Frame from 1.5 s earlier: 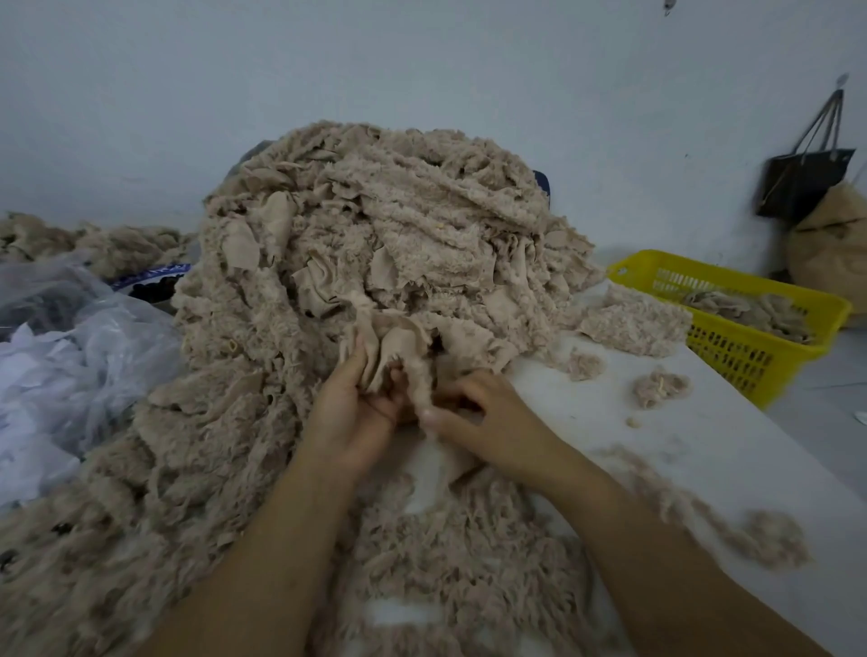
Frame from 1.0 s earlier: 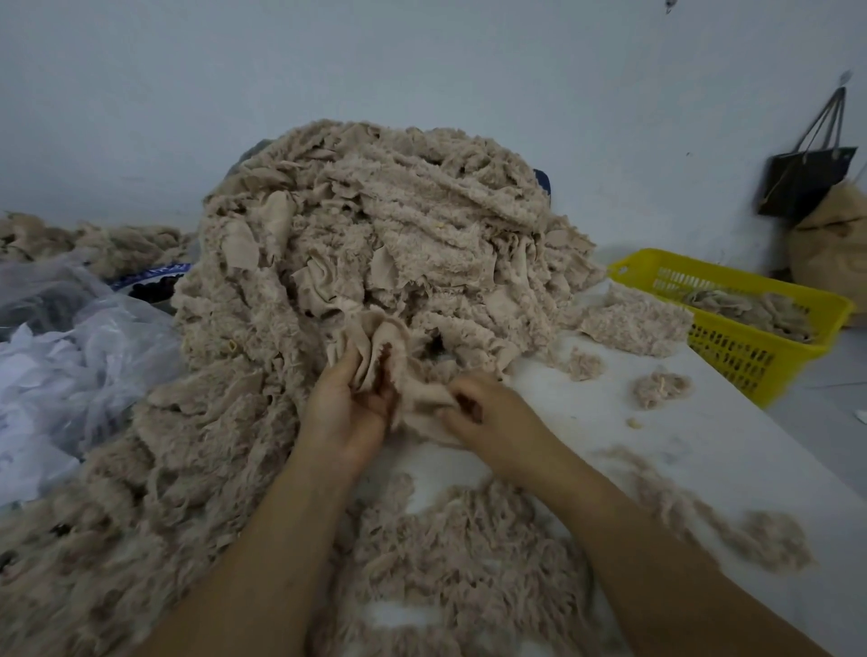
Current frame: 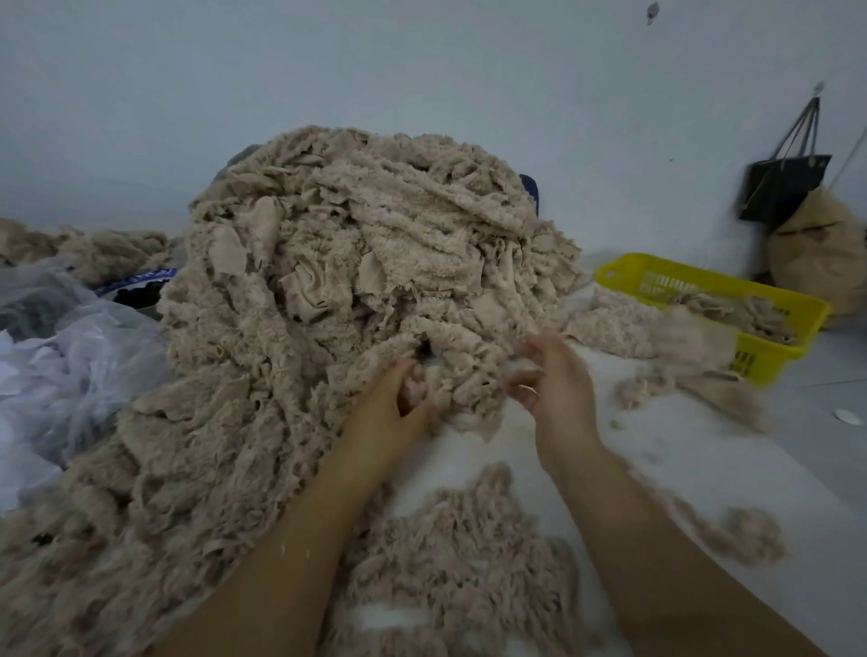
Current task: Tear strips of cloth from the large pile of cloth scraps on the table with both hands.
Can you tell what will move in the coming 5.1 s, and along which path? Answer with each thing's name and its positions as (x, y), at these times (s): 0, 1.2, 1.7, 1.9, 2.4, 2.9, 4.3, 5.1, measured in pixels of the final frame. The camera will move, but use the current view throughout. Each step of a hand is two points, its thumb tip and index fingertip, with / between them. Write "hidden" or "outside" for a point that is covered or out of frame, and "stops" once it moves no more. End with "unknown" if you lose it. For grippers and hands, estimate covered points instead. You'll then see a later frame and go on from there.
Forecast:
beige cloth piece: hidden (446, 395) (429, 403) (435, 394) (405, 402) (420, 407) (416, 402) (401, 389)
left hand: (436, 392)/(424, 362) (433, 370)/(436, 402) (409, 356)/(421, 373) (409, 348)/(419, 383) (394, 353)/(411, 355) (409, 358)/(430, 361) (427, 381)/(439, 399) (391, 348)/(412, 353)
right hand: (540, 330)/(519, 341) (473, 358)/(453, 361) (442, 383)/(462, 397) (462, 370)/(467, 376) (436, 393)/(424, 370) (482, 376)/(467, 371) (442, 400)/(425, 345) (500, 384)/(483, 353)

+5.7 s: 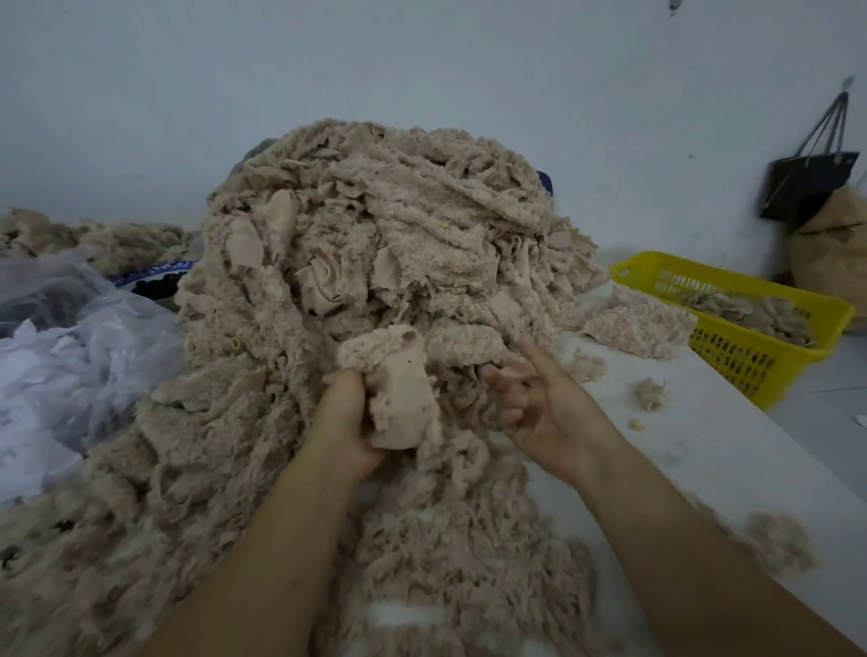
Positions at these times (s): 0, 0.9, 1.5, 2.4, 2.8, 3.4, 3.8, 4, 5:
beige cloth piece: (397, 383) (424, 377) (443, 382) (443, 363) (432, 366) (443, 365) (722, 303) (814, 435) hidden
beige cloth piece: hidden hidden hidden hidden hidden hidden hidden (464, 352) (447, 371)
left hand: (382, 365)/(409, 362) (365, 360)/(373, 339) (430, 351)/(446, 350) (400, 343)/(429, 346) (366, 339)/(390, 342) (422, 339)/(448, 342) (432, 362)/(428, 372) (431, 403)/(414, 406) (442, 357)/(454, 367)
right hand: (516, 338)/(499, 346) (489, 355)/(458, 367) (484, 344)/(482, 352) (494, 340)/(461, 352) (498, 341)/(468, 366) (478, 342)/(454, 367) (675, 309)/(612, 301) (498, 341)/(486, 359) (441, 374)/(446, 372)

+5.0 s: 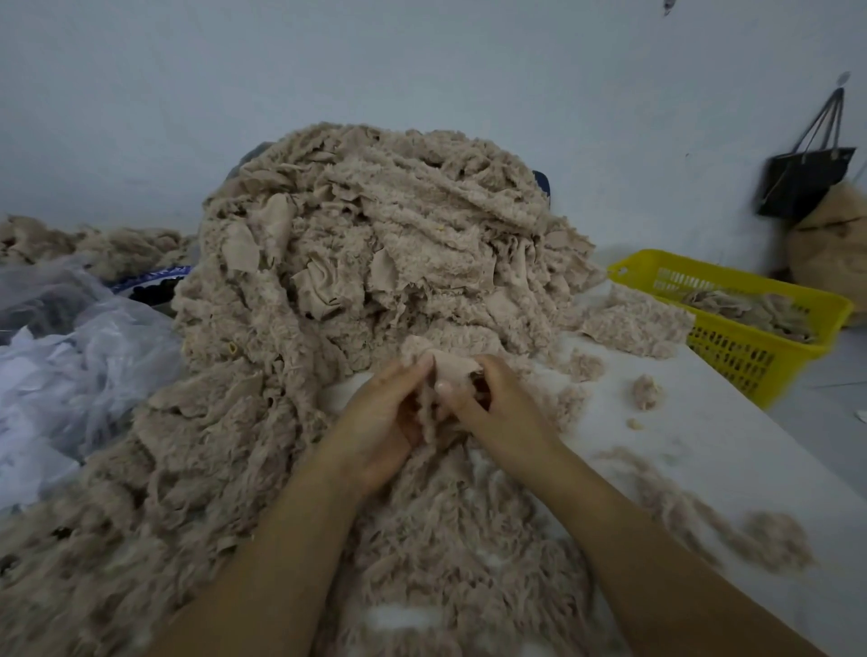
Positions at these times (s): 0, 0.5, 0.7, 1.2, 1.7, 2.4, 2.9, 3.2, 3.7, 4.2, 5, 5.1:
beige cloth piece: (444, 373) (463, 377) (459, 381) (482, 353) (481, 367) (419, 396) (457, 419) (459, 398) (369, 386) (440, 375) (673, 345) (697, 356)
left hand: (438, 359)/(451, 369) (457, 390)/(447, 401) (452, 363)/(444, 399) (494, 390)/(473, 402) (425, 395)/(435, 387) (412, 349)/(437, 353) (466, 379)/(481, 378) (454, 370)/(455, 361) (350, 347)/(371, 362) (419, 364)/(433, 351) (437, 371)/(466, 386) (443, 368)/(474, 384)
right hand: (438, 376)/(443, 374) (490, 349)/(497, 384) (467, 356)/(475, 391) (503, 331)/(498, 373) (557, 313)/(543, 312) (422, 418)/(446, 442) (469, 350)/(459, 360) (508, 327)/(481, 354) (429, 399)/(445, 470) (468, 357)/(460, 384) (498, 384)/(511, 381) (479, 372)/(477, 367)

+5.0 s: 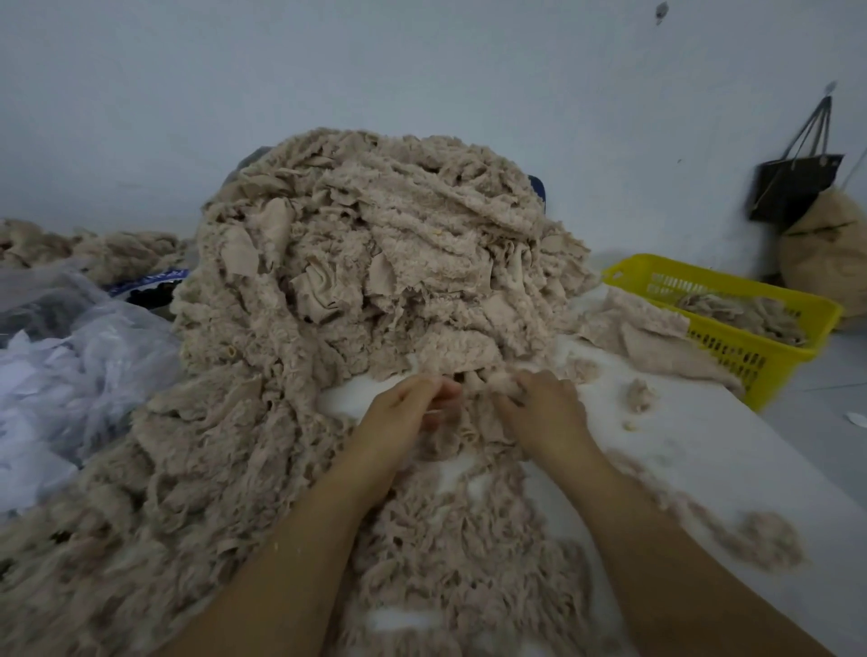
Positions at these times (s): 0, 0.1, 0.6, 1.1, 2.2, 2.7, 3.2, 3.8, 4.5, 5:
beige cloth piece: (667, 348) (690, 359) hidden hidden hidden hidden hidden hidden hidden hidden
beige cloth piece: hidden (465, 375) (423, 366) (420, 350) (437, 358) (443, 363) (425, 362) (459, 368) (453, 390) (452, 390)
left hand: (435, 374)/(464, 389) (441, 371)/(472, 387) (394, 351)/(429, 348) (414, 353)/(438, 387) (283, 361)/(317, 358) (425, 344)/(466, 386) (392, 350)/(415, 350) (472, 389)/(468, 402) (462, 380)/(468, 370) (421, 350)/(456, 349)
right hand: (495, 387)/(508, 384) (477, 375)/(475, 369) (463, 376)/(446, 371) (455, 364)/(432, 397) (568, 359)/(558, 372) (519, 333)/(483, 356) (454, 381)/(448, 437) (477, 361)/(478, 397) (470, 352)/(443, 365) (519, 355)/(509, 358)

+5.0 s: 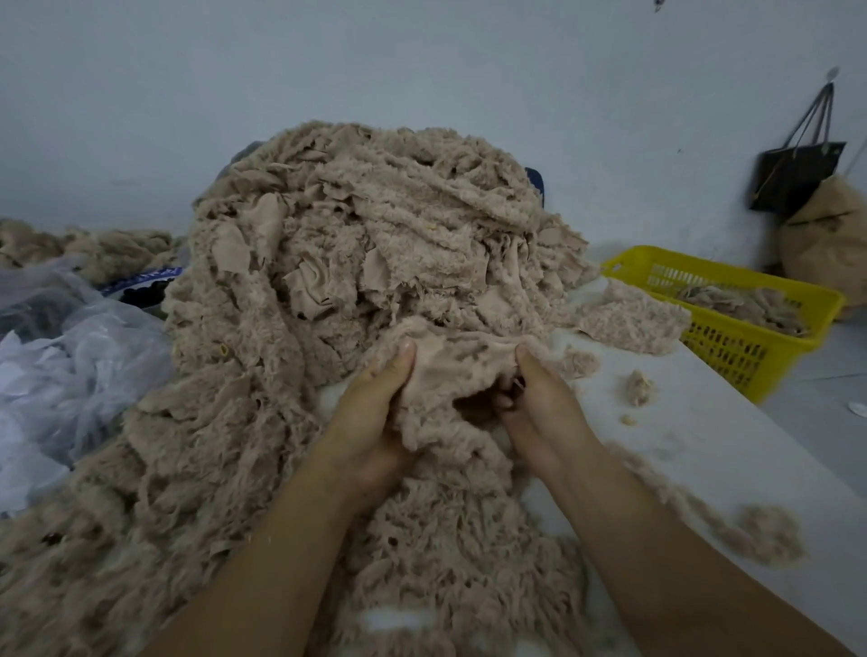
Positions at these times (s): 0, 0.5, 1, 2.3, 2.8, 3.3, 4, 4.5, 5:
beige cloth piece: (447, 386) (390, 356) (427, 348) (471, 382) (429, 376) (782, 389) hidden hidden hidden
beige cloth piece: hidden hidden hidden hidden hidden hidden (411, 394) (435, 386) (443, 383)
left hand: (414, 346)/(450, 344) (328, 337)/(368, 319) (391, 341)/(447, 342) (477, 378)/(468, 386) (429, 361)/(441, 358) (451, 408)/(437, 385) (396, 347)/(414, 342) (417, 355)/(428, 364) (399, 346)/(407, 375)
right hand: (515, 349)/(505, 353) (503, 336)/(493, 370) (442, 364)/(454, 359) (477, 355)/(463, 360) (435, 364)/(432, 367) (589, 324)/(556, 332) (407, 418)/(443, 430) (440, 365)/(441, 365) (491, 343)/(495, 384)

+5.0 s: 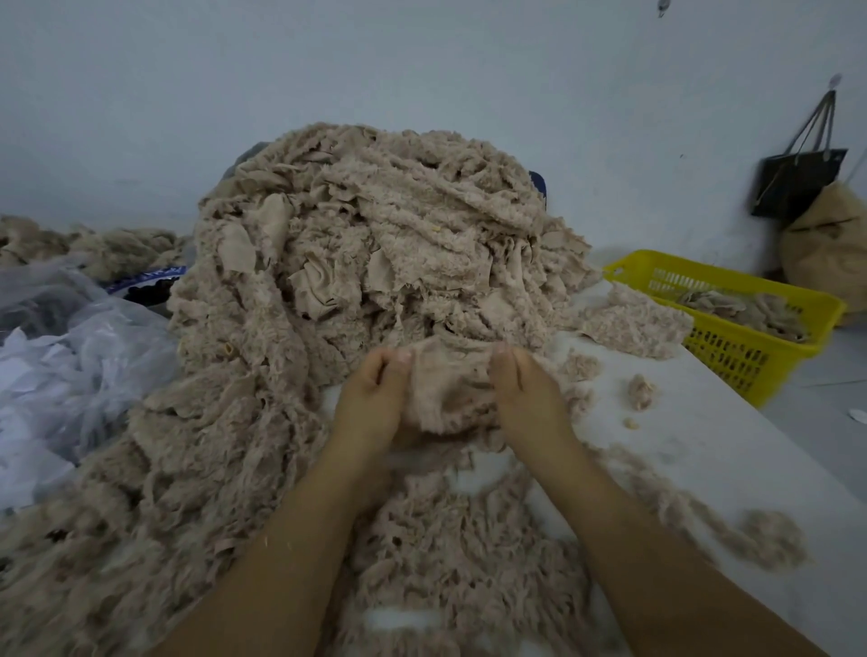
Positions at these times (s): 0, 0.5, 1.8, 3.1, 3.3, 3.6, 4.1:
beige cloth piece: (447, 385) (393, 378) (461, 386) (444, 362) (414, 360) (351, 350) (427, 358)
left hand: (403, 348)/(412, 376) (352, 338)/(380, 333) (439, 360)/(409, 394) (383, 337)/(401, 341) (340, 334)/(362, 326) (338, 348)/(360, 322) (375, 334)/(398, 328)
right hand: (495, 345)/(499, 386) (450, 412)/(441, 404) (509, 367)/(517, 378) (559, 349)/(533, 354) (571, 352)/(547, 367) (585, 331)/(531, 369) (468, 366)/(455, 371)

